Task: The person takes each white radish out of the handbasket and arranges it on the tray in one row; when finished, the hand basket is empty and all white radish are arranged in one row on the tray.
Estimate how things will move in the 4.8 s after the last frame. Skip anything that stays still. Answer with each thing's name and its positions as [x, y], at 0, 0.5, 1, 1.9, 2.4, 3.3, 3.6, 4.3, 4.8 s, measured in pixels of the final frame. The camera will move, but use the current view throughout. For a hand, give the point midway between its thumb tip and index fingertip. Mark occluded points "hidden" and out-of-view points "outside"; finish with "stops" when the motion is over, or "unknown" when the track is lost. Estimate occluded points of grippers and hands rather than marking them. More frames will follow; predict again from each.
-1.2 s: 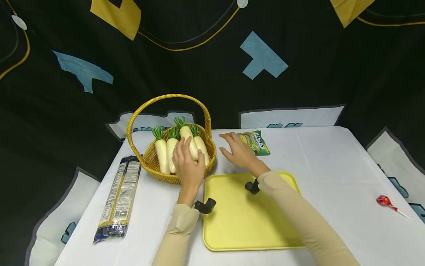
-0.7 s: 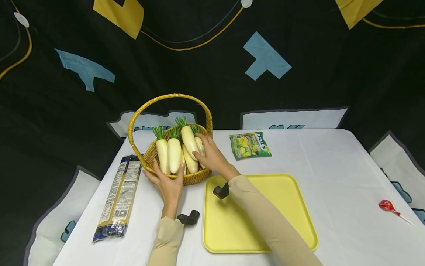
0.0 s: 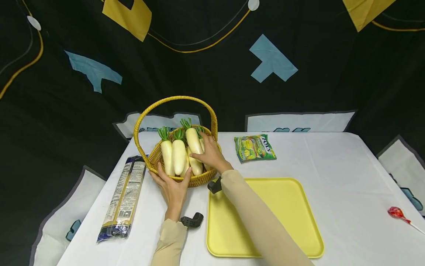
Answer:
white radish with green top: [194, 143] [195, 143] [195, 146] [195, 148] [195, 148] [207, 150] [212, 153] [230, 189] [229, 210]
right hand: [191, 142] [190, 143] [189, 146] [191, 144] [192, 143] [206, 145] [212, 149] [230, 184] [226, 205]

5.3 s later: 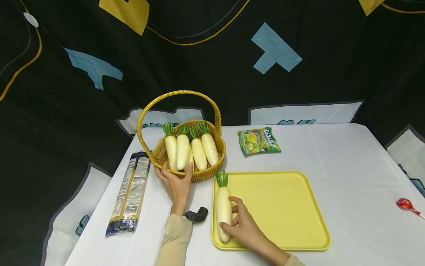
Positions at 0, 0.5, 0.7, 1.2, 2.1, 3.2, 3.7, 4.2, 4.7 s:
right hand: [220, 209] [218, 209] [219, 206] [222, 191] [200, 150] [185, 142] [182, 142] stops

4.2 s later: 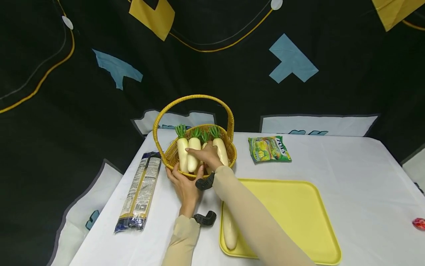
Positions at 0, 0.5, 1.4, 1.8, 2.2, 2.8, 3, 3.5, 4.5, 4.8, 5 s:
white radish with green top: [194, 154] [195, 154] [196, 154] [197, 154] [201, 153] [210, 143] [215, 146] [235, 168] [249, 220] [247, 223] [245, 225]
right hand: [195, 144] [193, 146] [193, 146] [194, 145] [198, 144] [207, 133] [212, 135] [230, 155] [242, 202] [242, 209] [242, 210]

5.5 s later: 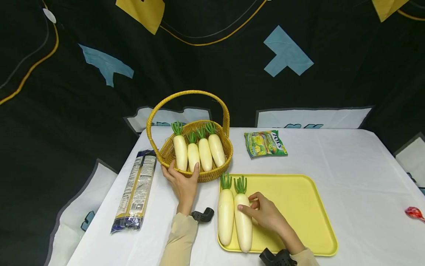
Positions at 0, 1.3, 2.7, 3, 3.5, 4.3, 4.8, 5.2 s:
white radish with green top: [216, 150] [216, 150] [214, 147] [213, 148] [212, 150] [209, 147] [217, 150] [239, 163]
right hand: [238, 201] [207, 136] [209, 145] [208, 145] [207, 143] [207, 140] [216, 144] [237, 156]

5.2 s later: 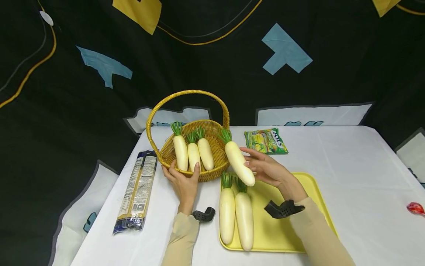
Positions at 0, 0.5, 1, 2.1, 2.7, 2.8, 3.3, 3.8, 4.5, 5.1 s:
white radish with green top: [239, 163] [261, 192] [264, 210] [262, 213] [261, 222] stops
right hand: [237, 155] [258, 182] [260, 199] [254, 203] [247, 179] [242, 173] [217, 148] [201, 142] [198, 145] [199, 146]

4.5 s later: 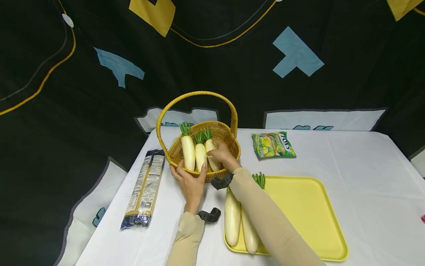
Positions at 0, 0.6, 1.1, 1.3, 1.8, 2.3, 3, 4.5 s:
right hand: [205, 146] [206, 147] [206, 147] [206, 147] [206, 148] [206, 147] [207, 145] [210, 138]

